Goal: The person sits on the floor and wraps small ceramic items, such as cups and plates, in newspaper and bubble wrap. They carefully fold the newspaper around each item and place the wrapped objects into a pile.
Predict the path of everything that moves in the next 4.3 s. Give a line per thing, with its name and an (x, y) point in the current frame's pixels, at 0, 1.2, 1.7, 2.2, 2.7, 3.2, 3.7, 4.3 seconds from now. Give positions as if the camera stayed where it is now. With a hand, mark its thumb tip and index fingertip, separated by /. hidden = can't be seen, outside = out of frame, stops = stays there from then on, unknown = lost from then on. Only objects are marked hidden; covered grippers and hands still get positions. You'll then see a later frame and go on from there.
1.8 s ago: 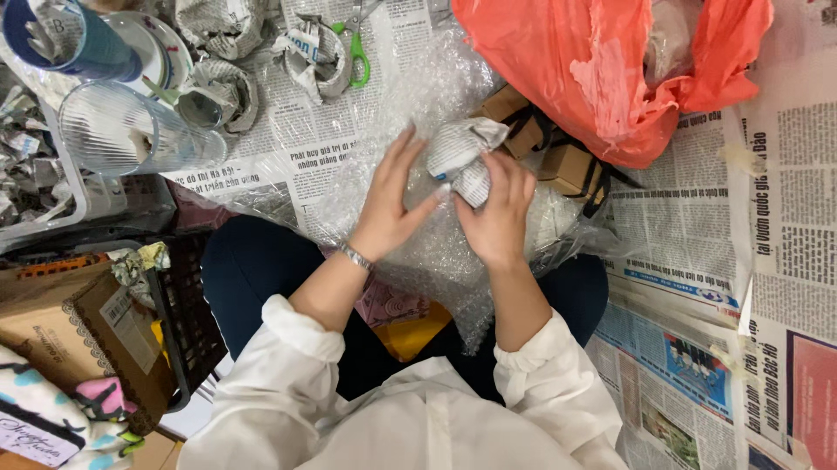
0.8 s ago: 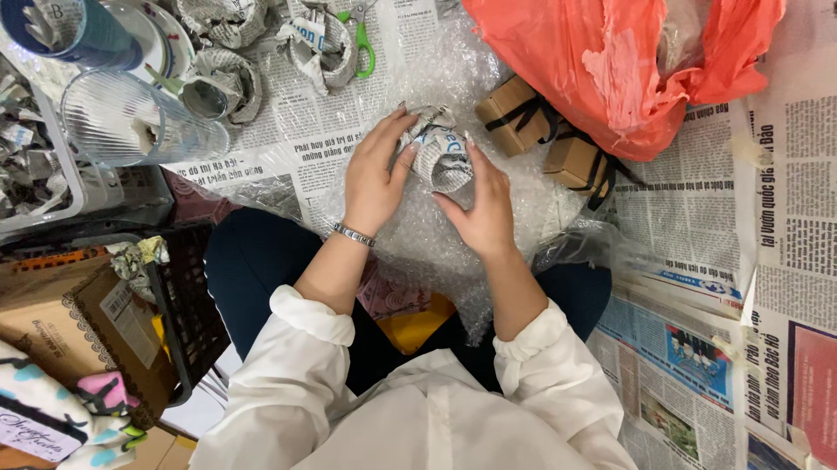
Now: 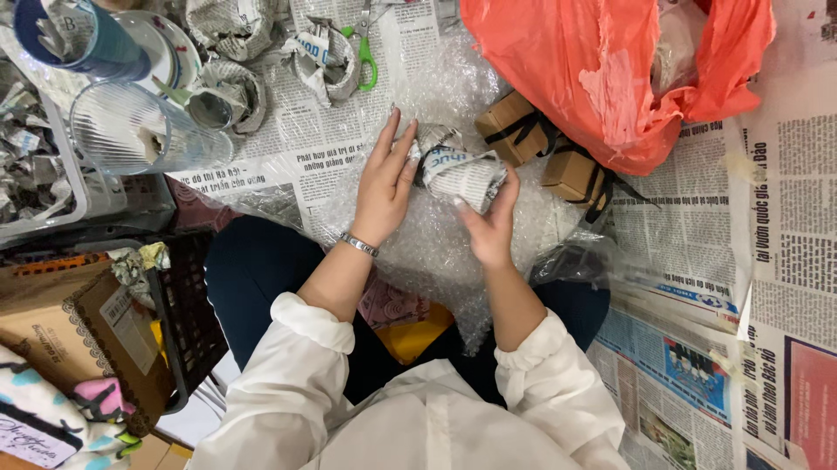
small newspaper-wrapped cup: (458, 170) (427, 152) (416, 48) (401, 18) (411, 35) stops
left hand: (414, 162)/(415, 122) (425, 172)/(408, 114) (402, 160)/(354, 93) (391, 155)/(381, 110) (424, 193)/(406, 169) (188, 154)/(118, 157) (219, 158)/(152, 183) (204, 139)/(142, 166)
right hand: (458, 199)/(500, 158) (408, 180)/(438, 125) (397, 90)/(450, 27) (382, 68)/outside (429, 201)/(433, 177) (426, 187)/(432, 169) stops

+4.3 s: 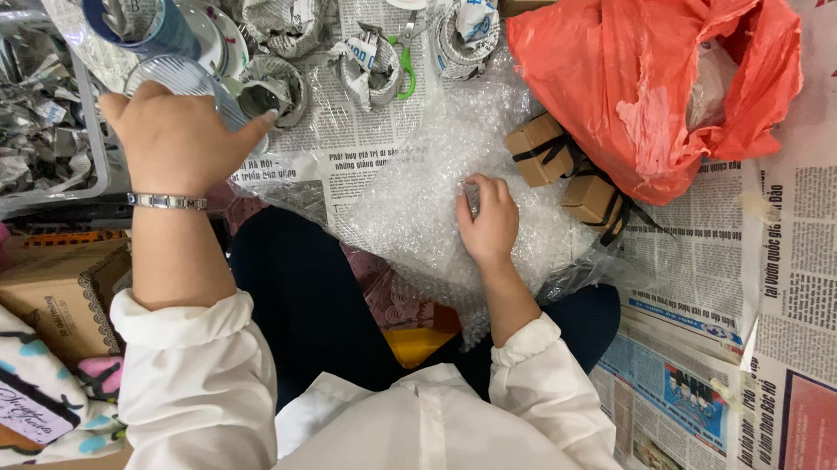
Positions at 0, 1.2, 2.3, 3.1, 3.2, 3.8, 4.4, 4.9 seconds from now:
newspaper sheet with blue headline: hidden (486, 217) (427, 197) (430, 174) (435, 180) (428, 170) (465, 232) (485, 317)
left hand: (262, 125)/(198, 145) (448, 231)/(463, 193) (393, 161)/(421, 162) (423, 179)/(425, 182) (421, 180)/(417, 182) (389, 170)/(396, 201) (411, 238)/(390, 239) (483, 368)/(438, 304)
right hand: (461, 195)/(471, 178) (463, 233)/(495, 184) (442, 235)/(471, 175) (443, 263)/(500, 172) (439, 248)/(487, 169) (423, 254)/(460, 179) (544, 219)/(534, 213) (564, 259)/(550, 255)

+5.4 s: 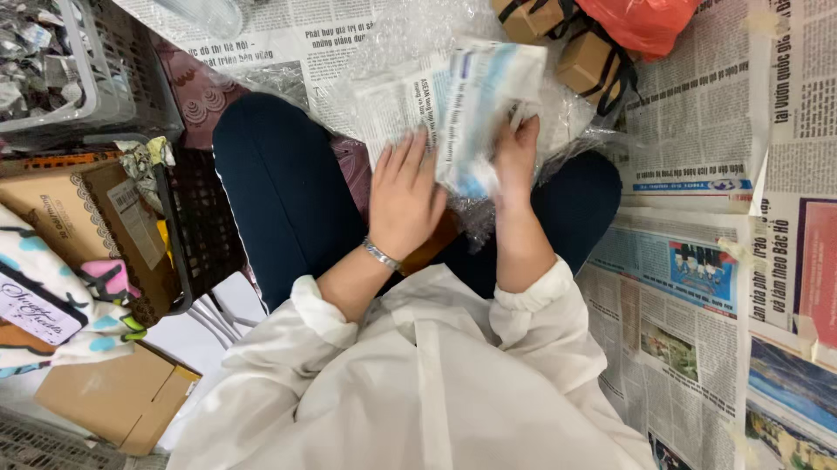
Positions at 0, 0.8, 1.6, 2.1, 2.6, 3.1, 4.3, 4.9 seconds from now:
tall clear ribbed glass: (203, 13) (203, 13) outside (191, 80) (426, 129) (453, 123) (446, 125) (452, 107)
newspaper sheet with blue headline: (451, 115) (459, 65) (413, 56) (418, 69) (414, 52) (424, 71) (419, 98) (441, 116)
left hand: (440, 188)/(435, 143) (416, 124)/(411, 94) outside (239, 114)/(145, 108) (480, 157)/(522, 100) (471, 167)/(465, 76) (417, 156)/(424, 103) (435, 136)/(430, 90)
right hand: (485, 115)/(506, 100) (593, 85)/(596, 70) (487, 120)/(489, 108) (492, 116)/(488, 110) (502, 126)/(502, 113) (488, 146)/(492, 137) (493, 144)/(499, 139) (497, 136)/(502, 128)

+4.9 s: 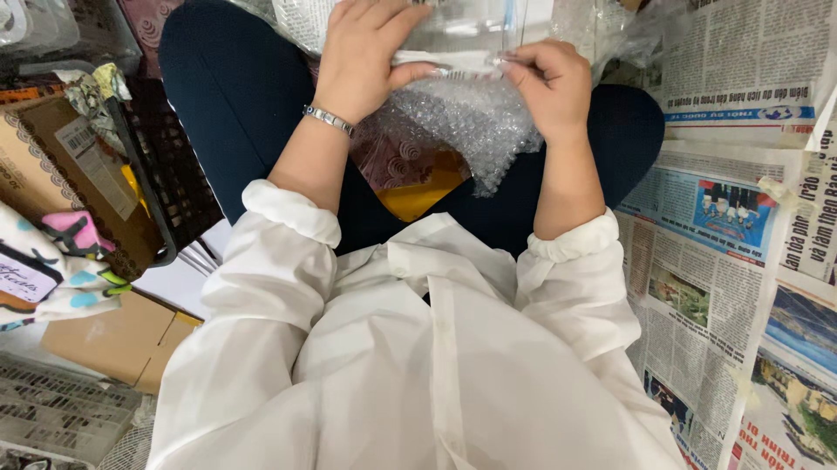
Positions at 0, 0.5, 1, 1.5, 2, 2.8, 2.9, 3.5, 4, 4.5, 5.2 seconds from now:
newspaper sheet with blue headline: (438, 46) (440, 60) (437, 63) (432, 40) outside outside outside outside outside outside outside
left hand: (431, 71)/(424, 10) (438, 62)/(430, 25) (434, 56)/(430, 21) (404, 29)/outside (419, 91)/outside (379, 1)/outside (378, 2)/outside (413, 61)/outside (416, 87)/outside (421, 75)/outside outside
right hand: (504, 70)/(511, 60) (502, 83)/(517, 53) (467, 101)/(493, 43) (430, 92)/(461, 0) (443, 72)/outside (439, 81)/(466, 7) (437, 73)/outside (445, 53)/outside (442, 84)/outside (436, 65)/outside outside

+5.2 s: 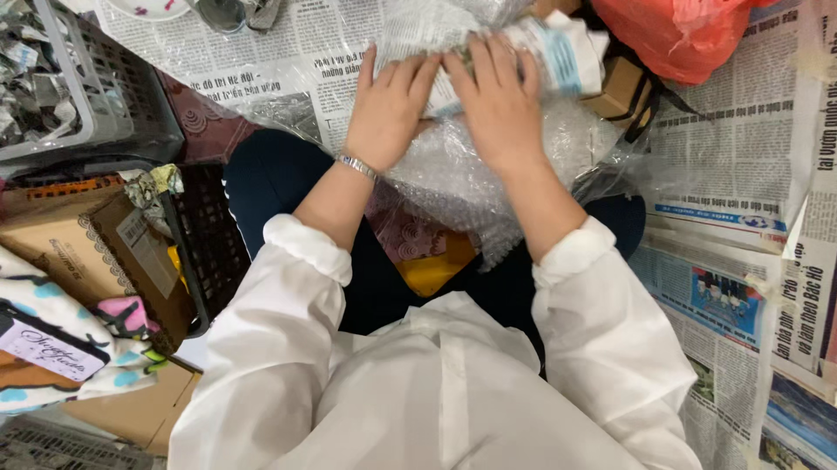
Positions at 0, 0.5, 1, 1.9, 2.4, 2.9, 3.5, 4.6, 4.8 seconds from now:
newspaper sheet with blue headline: (471, 76) (477, 126) (479, 86) (540, 190) (477, 238) (457, 284) (466, 281) (469, 269) (468, 254)
left hand: (433, 127)/(435, 51) (447, 175)/(442, 108) (431, 147)/(425, 37) (475, 196)/(463, 151) (454, 300)/(435, 244) (464, 293)/(437, 248) (460, 274)/(434, 238) (460, 277)/(449, 240) (455, 270)/(447, 232)
right hand: (463, 110)/(451, 55) (470, 176)/(456, 92) (470, 163)/(451, 76) (496, 232)/(527, 177) (485, 364)/(538, 336) (471, 326)/(484, 320) (474, 326)/(529, 325) (467, 316)/(481, 286) (473, 266)/(486, 259)

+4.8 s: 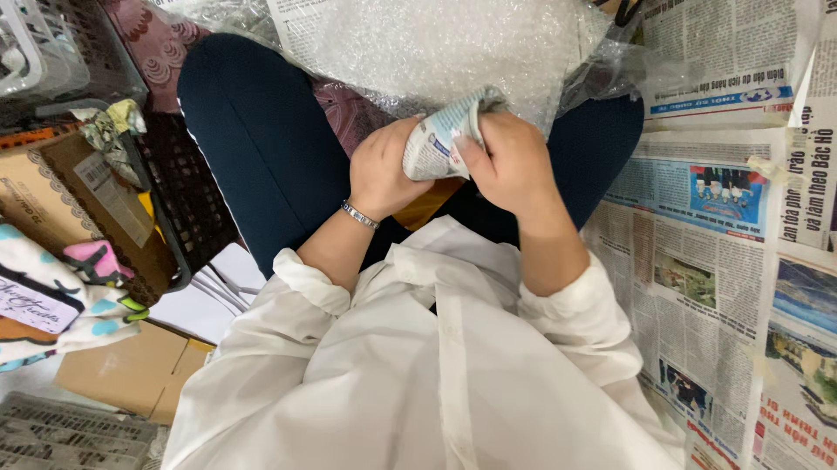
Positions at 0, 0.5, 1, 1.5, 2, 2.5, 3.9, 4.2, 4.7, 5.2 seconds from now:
newspaper sheet with blue headline: (445, 138) (444, 128) (445, 103) (456, 50) (448, 58) (445, 59) (438, 115) (445, 73) (474, 42) (470, 44)
left hand: (434, 170)/(422, 120) (432, 165)/(418, 113) (404, 127)/(425, 76) (400, 30)/outside (398, 61)/(433, 12) (399, 51)/(430, 12) (440, 129)/(453, 127) (451, 80)/(456, 62) (484, 84)/outside (486, 37)/outside
right hand: (449, 139)/(464, 134) (468, 94)/(482, 128) (483, 110)/(478, 99) (472, 109)/(493, 50) (459, 103)/(458, 69) (459, 100)/(465, 74) (458, 171)/(411, 69) (439, 134)/(452, 13) (436, 80)/outside (480, 24)/outside

